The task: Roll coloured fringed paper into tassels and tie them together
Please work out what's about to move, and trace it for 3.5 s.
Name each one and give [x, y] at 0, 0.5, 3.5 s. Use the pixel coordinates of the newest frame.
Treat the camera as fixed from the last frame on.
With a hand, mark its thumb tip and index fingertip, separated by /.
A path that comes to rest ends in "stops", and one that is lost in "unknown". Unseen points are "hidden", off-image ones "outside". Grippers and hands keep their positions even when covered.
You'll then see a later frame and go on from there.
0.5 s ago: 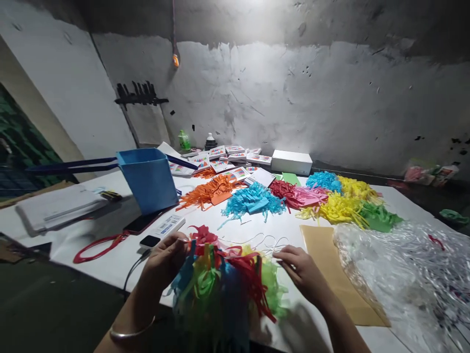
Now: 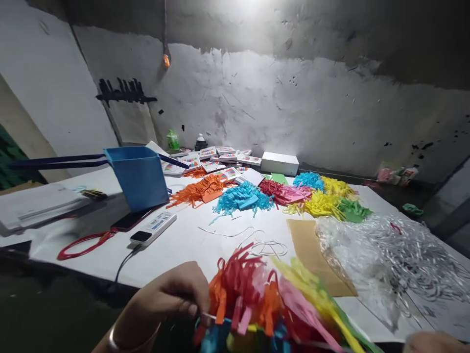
multicoloured paper tassel garland on white string: [268, 309] outside [248, 325]
left hand: [204, 309]/[214, 324] [254, 317]/[256, 316] [276, 328]/[279, 342]

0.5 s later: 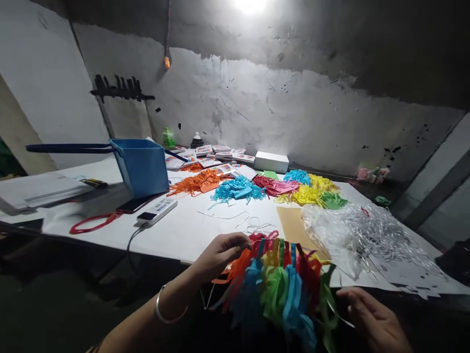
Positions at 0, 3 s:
multicoloured paper tassel garland on white string: [275, 289] [243, 268]
left hand: [248, 250]/[249, 253] [264, 269]/[266, 278]

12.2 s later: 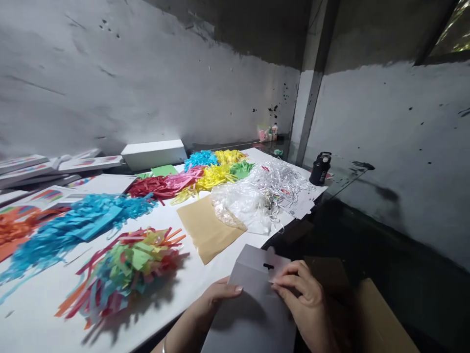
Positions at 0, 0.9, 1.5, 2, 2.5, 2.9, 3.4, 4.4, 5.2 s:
flat white cardboard packaging box with hang tab: [253, 306] [258, 279] [222, 318] [227, 304] [196, 301] [177, 347] [159, 352] [165, 333] [179, 312]
left hand: [244, 290]/[258, 284] [256, 303]/[257, 271] [208, 330]/[230, 306] [206, 293]/[217, 281] [182, 335]/[212, 320] outside outside outside [184, 346]/[164, 291]
right hand: [274, 281]/[272, 283] [247, 325]/[249, 292] [250, 286]/[245, 286] [323, 284]/[336, 267] [206, 351]/[205, 314] [214, 321]/[192, 307] [196, 339]/[170, 327] [204, 299]/[180, 290] [198, 331]/[172, 348]

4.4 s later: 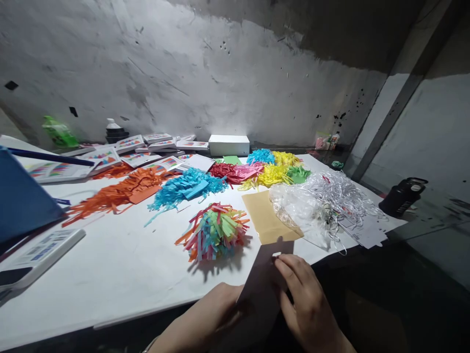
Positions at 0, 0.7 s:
flat white cardboard packaging box with hang tab: [261, 292] [263, 280]
left hand: [256, 308]/[258, 320] [257, 310]/[251, 257]
right hand: [289, 281]/[274, 263] [285, 306]/[267, 307]

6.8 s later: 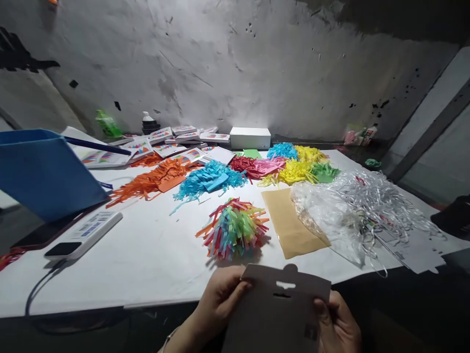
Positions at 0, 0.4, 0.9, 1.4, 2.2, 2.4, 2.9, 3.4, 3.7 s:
flat white cardboard packaging box with hang tab: [275, 314] [272, 324] [270, 331] [267, 334] [268, 335] [269, 334] [269, 332] stops
left hand: [253, 284]/[258, 294] [245, 304]/[255, 322] [259, 297]/[274, 288] [263, 293]/[276, 275] [269, 295]/[280, 276] [267, 289]/[279, 277] [267, 288]/[279, 268] stops
right hand: [313, 299]/[314, 313] [315, 318]/[302, 324] [287, 295]/[275, 277] [290, 286]/[279, 276] [291, 288]/[285, 285] [289, 292]/[286, 286] [292, 287]/[286, 280] [291, 283]/[286, 276] [293, 281]/[286, 277]

